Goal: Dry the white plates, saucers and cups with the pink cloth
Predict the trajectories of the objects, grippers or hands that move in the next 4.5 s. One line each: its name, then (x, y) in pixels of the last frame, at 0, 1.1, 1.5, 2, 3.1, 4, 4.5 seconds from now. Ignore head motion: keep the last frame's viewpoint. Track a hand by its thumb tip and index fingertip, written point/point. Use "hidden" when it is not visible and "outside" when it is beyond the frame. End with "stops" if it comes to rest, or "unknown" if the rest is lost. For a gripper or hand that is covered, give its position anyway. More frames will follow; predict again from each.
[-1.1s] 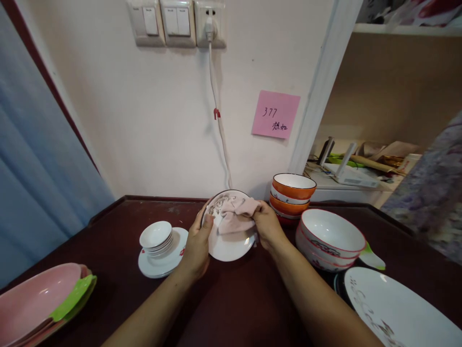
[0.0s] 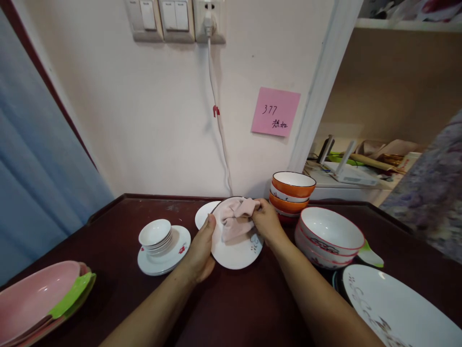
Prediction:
white plate with grey floral pattern: (236, 234) (218, 225) (225, 230) (215, 217) (236, 248) (213, 215) (231, 222)
pink cloth: (238, 217) (229, 227) (230, 230) (207, 228) (227, 215) (219, 229) (205, 236)
left hand: (215, 214)/(229, 208) (197, 206)/(216, 203) (206, 209)/(223, 206) (190, 204)/(210, 200) (214, 211)/(235, 209) (186, 198)/(208, 195) (196, 202)/(224, 206)
right hand: (249, 208)/(248, 205) (236, 219)/(225, 213) (236, 217)/(229, 216) (219, 236)/(203, 223) (238, 215)/(230, 206) (222, 237)/(212, 234) (206, 248)/(199, 239)

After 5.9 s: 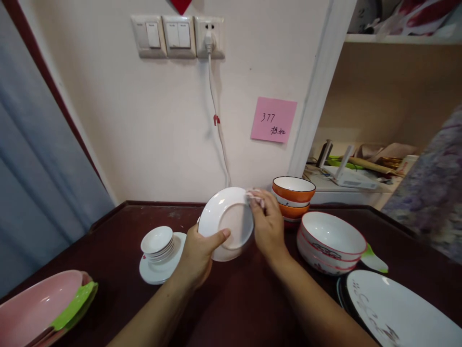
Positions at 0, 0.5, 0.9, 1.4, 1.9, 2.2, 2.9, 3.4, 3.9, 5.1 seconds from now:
white plate with grey floral pattern: (227, 223) (218, 213) (211, 206) (235, 218) (250, 255) (231, 221) (226, 223) (233, 227) (213, 214) (219, 220)
pink cloth: (255, 200) (219, 218) (245, 214) (268, 200) (252, 207) (260, 196) (251, 202) (200, 249) (243, 204) (202, 246)
right hand: (256, 201)/(250, 194) (225, 229)/(211, 215) (251, 204)/(246, 199) (264, 193)/(262, 192) (246, 211)/(240, 203) (257, 199)/(250, 190) (251, 206)/(245, 193) (207, 255)/(195, 245) (245, 213)/(233, 202) (213, 251)/(192, 239)

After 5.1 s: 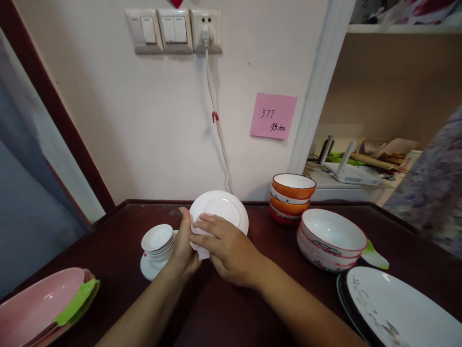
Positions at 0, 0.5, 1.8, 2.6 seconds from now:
white plate with grey floral pattern: (219, 218) (229, 234) (218, 210) (215, 201)
pink cloth: (201, 244) (245, 205) (249, 201) (256, 228)
left hand: (189, 208)/(216, 209) (228, 228)/(230, 219) (212, 213)/(212, 202) (212, 227)/(214, 208)
right hand: (212, 248)/(191, 237) (244, 207)/(237, 197) (246, 204)/(246, 192) (248, 196)/(245, 208)

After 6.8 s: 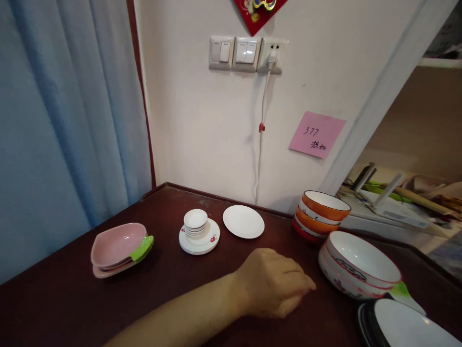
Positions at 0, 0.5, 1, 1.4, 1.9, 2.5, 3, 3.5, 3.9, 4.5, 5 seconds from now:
pink cloth: hidden hidden (274, 262) (266, 235) (266, 232) (273, 233) (245, 220) (269, 210) (256, 210) (276, 214) (267, 209)
plain white plate: (243, 221) (243, 221) (243, 221) (245, 217) (249, 217) (247, 212) (266, 220) (262, 223) (263, 222) (261, 223) (268, 235)
left hand: (303, 293)/(313, 289) (304, 291)/(315, 289) (269, 242)/(276, 236) (244, 222)/(236, 211) (244, 221)/(238, 212) (247, 223)/(239, 211) (255, 233)/(254, 221) (258, 235)/(257, 222) (257, 234)/(256, 221) (256, 235)/(252, 220) (259, 245)/(262, 231)

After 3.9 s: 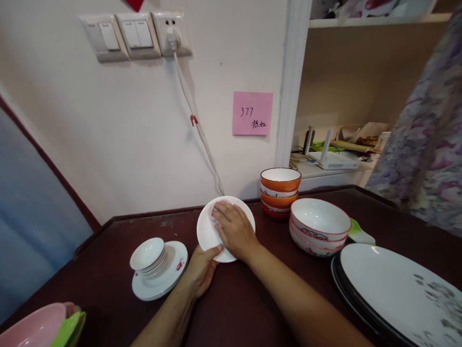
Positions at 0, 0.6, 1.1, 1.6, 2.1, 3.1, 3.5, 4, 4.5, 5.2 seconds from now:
pink cloth: (216, 218) (239, 212) (221, 215) (249, 210) (243, 221) (241, 236) (228, 226) (246, 216) (243, 221) (240, 218)
plain white plate: (226, 228) (223, 231) (229, 244) (225, 219) (219, 230) (224, 269) (203, 216) (226, 236) (210, 216) (209, 213)
left hand: (224, 244)/(222, 228) (222, 247)/(219, 228) (226, 258)/(229, 238) (203, 230)/(206, 214) (214, 234)/(208, 221) (197, 232)/(215, 223) (203, 221)/(193, 211) (218, 233)/(216, 220) (206, 222)/(197, 212) (205, 220)/(197, 211)
right hand: (218, 225)/(210, 213) (240, 208)/(234, 194) (233, 217)/(220, 212) (244, 197)/(244, 191) (237, 214)/(237, 205) (229, 222)/(223, 218) (231, 203)/(233, 201) (238, 200)/(239, 190) (230, 209)/(233, 202) (230, 204)/(234, 197)

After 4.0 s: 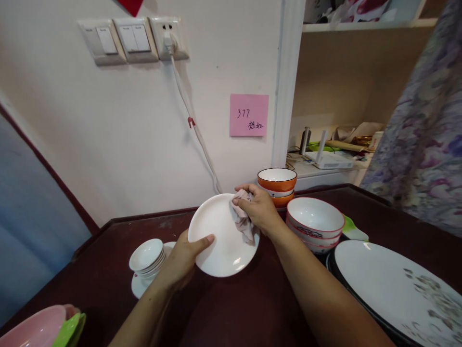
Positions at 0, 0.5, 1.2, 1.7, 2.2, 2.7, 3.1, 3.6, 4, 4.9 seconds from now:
pink cloth: (243, 216) (240, 221) (238, 218) (247, 204) (234, 222) (215, 252) (240, 226) (233, 226) (242, 234) (226, 228)
plain white plate: (223, 235) (207, 216) (206, 213) (187, 206) (201, 216) (219, 283) (210, 238) (209, 220) (218, 248) (203, 217)
left hand: (216, 232)/(214, 220) (204, 222)/(195, 212) (203, 220)/(195, 211) (184, 214)/(173, 202) (198, 220)/(192, 210) (211, 266)/(222, 255) (175, 224)/(203, 216) (196, 221)/(186, 207) (205, 238)/(208, 214) (191, 219)/(182, 207)
right hand: (235, 200)/(236, 191) (228, 209)/(230, 202) (228, 204)/(232, 197) (254, 181)/(251, 187) (227, 200)/(228, 198) (218, 247)/(217, 250) (228, 202)/(230, 201) (228, 201)/(230, 201) (228, 214)/(228, 216) (226, 201)/(228, 201)

